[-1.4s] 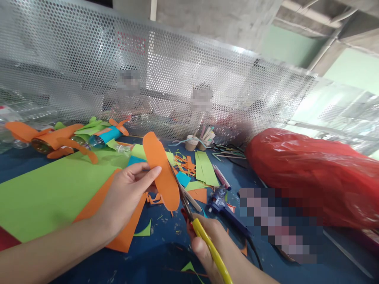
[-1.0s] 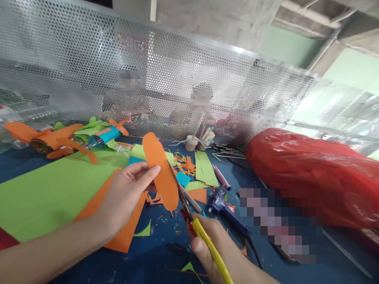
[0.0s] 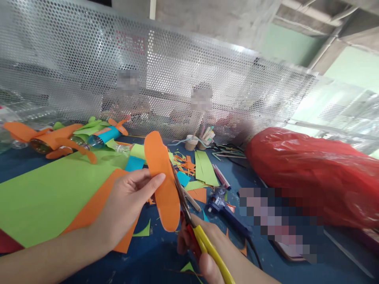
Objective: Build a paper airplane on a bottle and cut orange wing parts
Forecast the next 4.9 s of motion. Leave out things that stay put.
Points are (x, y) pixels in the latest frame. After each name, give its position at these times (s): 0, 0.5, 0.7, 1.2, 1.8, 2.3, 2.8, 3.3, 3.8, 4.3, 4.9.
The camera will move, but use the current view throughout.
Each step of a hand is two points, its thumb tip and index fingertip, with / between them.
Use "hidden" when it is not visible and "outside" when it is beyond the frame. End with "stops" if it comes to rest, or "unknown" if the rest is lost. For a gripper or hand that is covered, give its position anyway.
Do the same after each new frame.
orange paper wing: (163, 181) (166, 187) (166, 187) (166, 188) (166, 188) (166, 187) (167, 185) (168, 186) (170, 192) (173, 195) (173, 195)
left hand: (167, 175)/(170, 175) (170, 179)/(172, 184) (171, 178)/(173, 181) (169, 179)/(170, 187) (169, 179)/(171, 187) (169, 179)/(170, 186) (170, 175)/(174, 179) (165, 170)/(167, 174) (169, 175)/(171, 179) stops
right hand: (200, 261)/(190, 253) (194, 261)/(188, 250) (190, 260)/(187, 246) (191, 246)/(193, 249) (192, 248)/(194, 248) (191, 244)/(195, 247) (193, 243)/(198, 246) (194, 240)/(196, 248) (195, 244)/(186, 248) (195, 239)/(188, 244) (195, 237)/(187, 244)

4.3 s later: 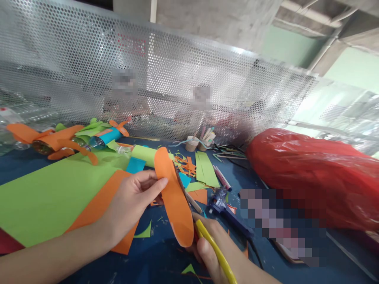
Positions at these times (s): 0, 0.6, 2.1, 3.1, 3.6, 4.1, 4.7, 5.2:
orange paper wing: (174, 196) (174, 197) (177, 209) (176, 209) (175, 208) (165, 195) (165, 225) (173, 214)
scissors with yellow and red handles: (197, 224) (197, 223) (197, 223) (197, 223) (195, 220) (191, 214) (182, 229) (178, 235)
left hand: (171, 179)/(173, 183) (171, 178)/(174, 182) (173, 182)/(174, 193) (174, 182)/(176, 191) (174, 181)/(177, 187) (167, 176)/(169, 182) (168, 195)/(163, 211) (169, 206)/(177, 225)
right hand: (196, 240)/(189, 245) (196, 239)/(188, 245) (196, 246)/(182, 243) (194, 238)/(186, 245) (192, 236)/(190, 248) (183, 218)/(191, 223) (178, 231)/(166, 224) (178, 218)/(184, 228)

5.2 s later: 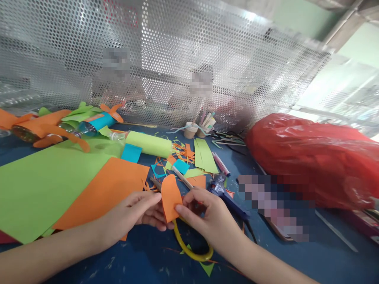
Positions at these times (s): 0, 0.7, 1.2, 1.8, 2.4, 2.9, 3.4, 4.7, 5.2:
orange paper wing: (171, 200) (172, 203) (170, 199) (171, 197) (168, 192) stops
left hand: (167, 193)/(175, 211) (171, 220)/(179, 220) (171, 219)/(175, 220) (173, 218)/(175, 218) (170, 213)/(176, 208) (174, 210)/(177, 207) (173, 209)/(175, 211) (172, 213)/(177, 216) (170, 210)/(171, 197)
right hand: (176, 204)/(183, 213) (174, 206)/(179, 212) (170, 217)/(171, 212) (172, 213)/(173, 197) (176, 207)/(178, 196) (177, 204)/(180, 196) (176, 209)/(184, 201) (180, 210)/(181, 199) (178, 209)/(172, 215)

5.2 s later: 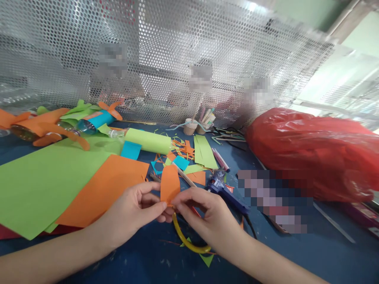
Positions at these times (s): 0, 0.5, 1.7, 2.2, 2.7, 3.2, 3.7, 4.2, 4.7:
orange paper wing: (170, 186) (169, 187) (169, 188) (173, 191) (174, 196) (174, 192) (174, 203) (174, 195) (173, 194)
left hand: (170, 205)/(171, 192) (171, 204)/(173, 205) (170, 200)/(161, 173) (170, 197)/(169, 197) (173, 202)/(169, 198) (169, 202)/(171, 202) (161, 204)/(170, 203) (166, 205)/(169, 200) (167, 204)/(168, 202)
right hand: (178, 204)/(172, 209) (176, 203)/(179, 196) (172, 205)/(174, 203) (176, 200)/(176, 196) (174, 207)/(176, 198) (173, 206)/(176, 199) (179, 208)/(175, 206) (175, 209)/(177, 201) (174, 209)/(178, 203)

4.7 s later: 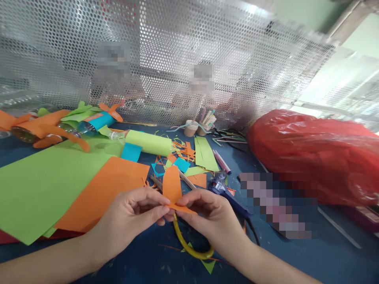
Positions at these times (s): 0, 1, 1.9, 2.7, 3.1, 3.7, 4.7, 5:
orange paper wing: (174, 198) (175, 201) (173, 202) (166, 187) (147, 158) (149, 167) (156, 177) (158, 174)
scissors with yellow and red handles: (177, 219) (177, 219) (177, 219) (177, 219) (180, 210) (188, 199) (192, 208) (192, 208)
left hand: (168, 208)/(168, 206) (166, 211)/(167, 199) (166, 210)/(168, 206) (166, 200)/(169, 197) (150, 167)/(150, 162) (148, 173)/(144, 169) (150, 180)/(150, 182) (149, 176)/(149, 178)
right hand: (175, 214)/(179, 207) (174, 208)/(178, 204) (176, 214)/(173, 211) (177, 201)/(176, 193) (184, 217)/(182, 200) (192, 202)/(187, 188) (199, 184)/(198, 185) (197, 185)/(197, 183)

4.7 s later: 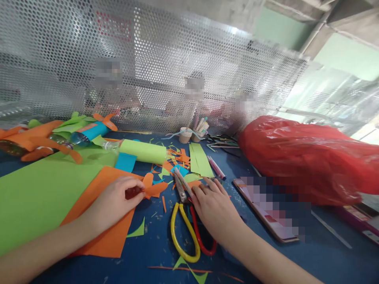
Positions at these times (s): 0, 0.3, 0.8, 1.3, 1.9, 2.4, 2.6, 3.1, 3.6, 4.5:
orange paper wing: (151, 187) (153, 183) (171, 200) (167, 200) (169, 204) (171, 211) (171, 216) (168, 221) (170, 217) (157, 192)
left hand: (145, 191)/(145, 193) (144, 187)/(144, 189) (158, 206)/(157, 203) (157, 210)/(157, 198) (160, 216)/(156, 198) (160, 218)/(164, 217) (159, 221)/(161, 222) (160, 217)/(161, 214) (159, 213)/(163, 213) (154, 193)/(144, 172)
right hand: (194, 192)/(193, 193) (193, 193)/(192, 190) (170, 219)/(170, 204) (171, 224)/(172, 215) (174, 218)/(173, 214) (173, 222)/(168, 222) (170, 227)/(167, 221) (171, 217)/(169, 216) (171, 215)/(170, 211) (170, 209)/(170, 203)

